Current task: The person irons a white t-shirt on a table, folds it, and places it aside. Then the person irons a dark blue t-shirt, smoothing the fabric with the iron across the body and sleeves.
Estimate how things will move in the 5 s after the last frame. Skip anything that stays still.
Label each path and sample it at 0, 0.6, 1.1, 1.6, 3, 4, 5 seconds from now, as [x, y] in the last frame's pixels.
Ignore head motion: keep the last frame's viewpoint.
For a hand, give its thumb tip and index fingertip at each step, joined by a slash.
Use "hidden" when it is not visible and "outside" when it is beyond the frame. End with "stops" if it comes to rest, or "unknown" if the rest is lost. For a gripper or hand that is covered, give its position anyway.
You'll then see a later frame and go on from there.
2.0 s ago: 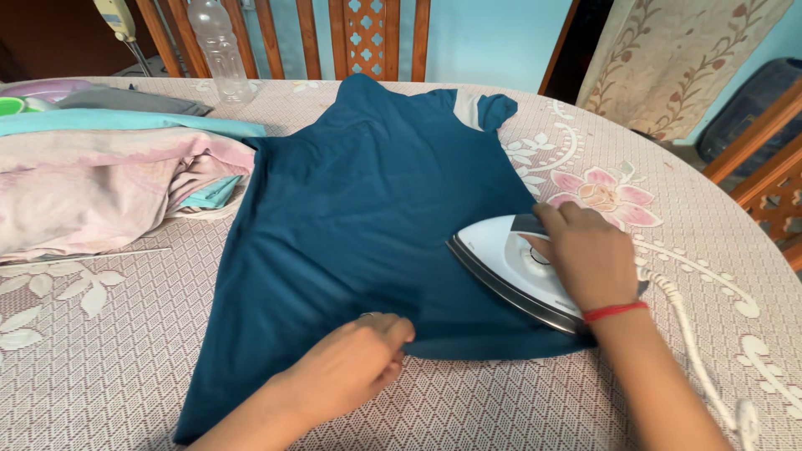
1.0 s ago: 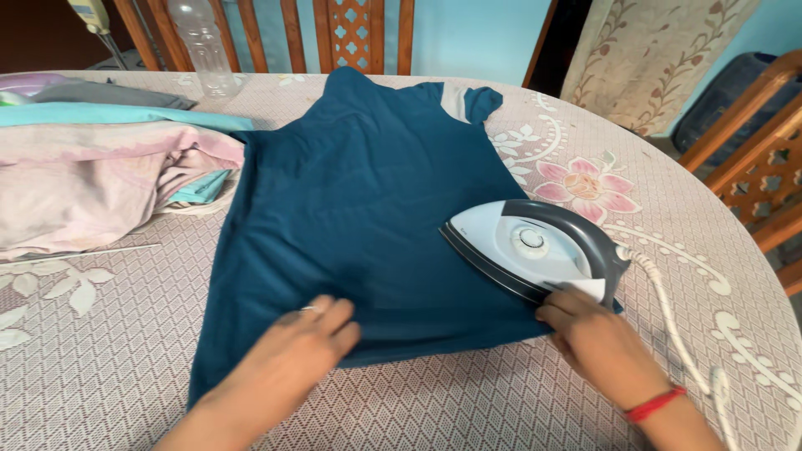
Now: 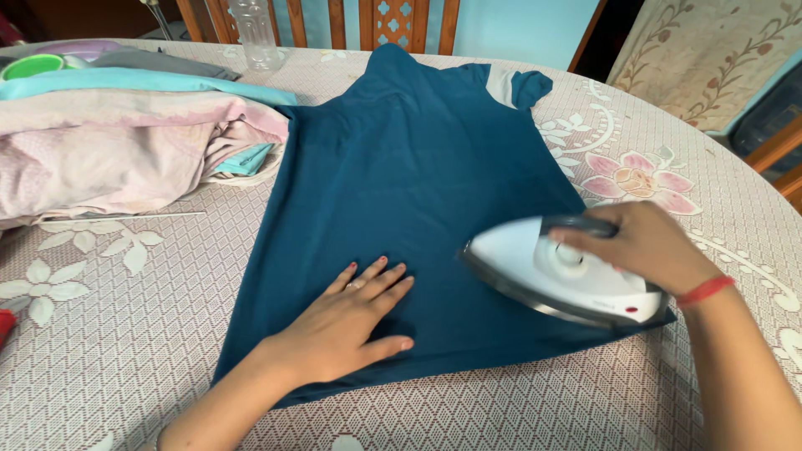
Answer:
white and grey electric iron: [566, 268] [470, 335] [403, 336] [364, 347] [415, 284] [469, 231] [513, 220]
left hand: [406, 343]/[407, 278] [343, 293]/[355, 252] [305, 239]/[324, 229] [252, 217]/[280, 213] [237, 212]/[270, 204] [338, 282]/[336, 233] [417, 252]/[402, 215]
right hand: [555, 242]/[576, 250] [444, 334]/[488, 312] [365, 335]/[414, 312] [320, 358]/[381, 324] [380, 273]/[429, 263] [438, 200]/[482, 210] [495, 181]/[536, 196]

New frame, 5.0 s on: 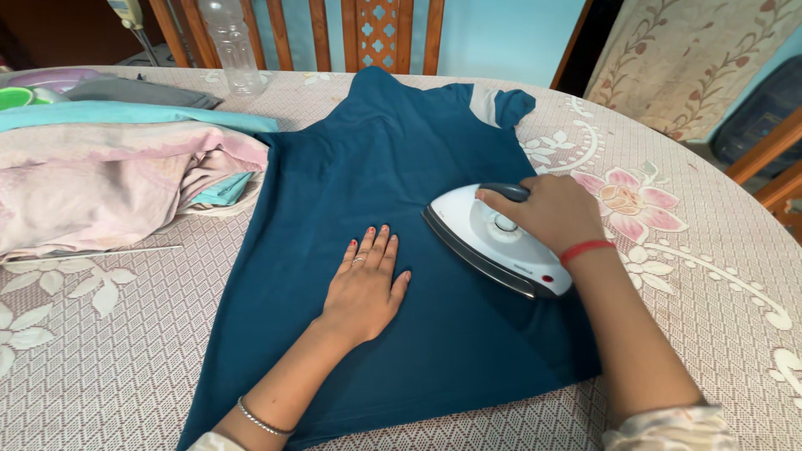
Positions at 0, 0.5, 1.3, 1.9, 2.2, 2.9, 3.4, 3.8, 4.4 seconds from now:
white and grey electric iron: [503, 238] [559, 231] [602, 239] [575, 253] [560, 244] [527, 253] [481, 251] [491, 279] [550, 272]
left hand: [406, 273]/[390, 234] [407, 274]/[394, 234] [397, 262]/[389, 237] [275, 231]/[242, 212] [257, 222]/[244, 219] [257, 224]/[238, 220] [281, 226]/[260, 196] [393, 268]/[390, 232] [410, 283]/[404, 243]
right hand: [482, 200]/[524, 213] [539, 187]/[581, 201] [587, 189]/[629, 212] [554, 206]/[592, 224] [538, 198]/[576, 217] [502, 209]/[537, 228] [454, 212]/[495, 232] [463, 239]/[510, 255] [525, 227]/[563, 243]

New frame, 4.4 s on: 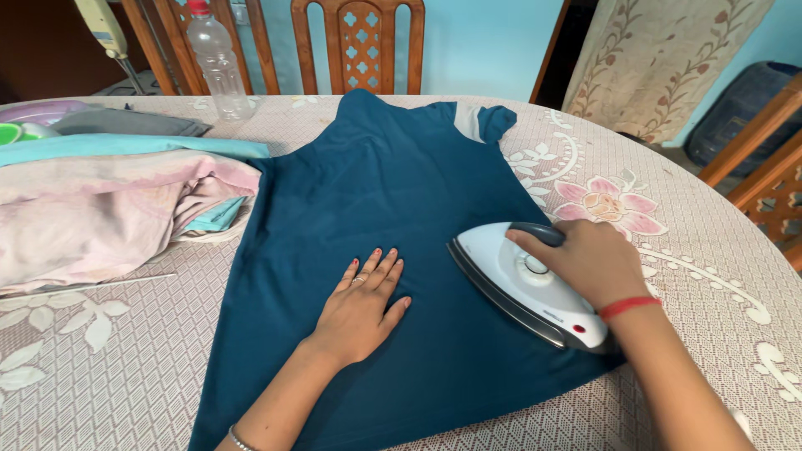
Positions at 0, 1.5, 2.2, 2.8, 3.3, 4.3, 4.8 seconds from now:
white and grey electric iron: [538, 283] [614, 306] [479, 281] [435, 272] [401, 285] [320, 284] [307, 304]
left hand: [404, 300]/[396, 261] [407, 297]/[405, 259] [373, 285]/[373, 254] [301, 261]/[306, 240] [247, 250]/[255, 240] [222, 248]/[227, 240] [212, 250]/[214, 237]
right hand: [511, 241]/[549, 255] [595, 271]/[628, 287] [450, 249]/[493, 257] [400, 242]/[442, 251] [363, 261]/[408, 263] [270, 261]/[322, 249] [257, 287]/[311, 279]

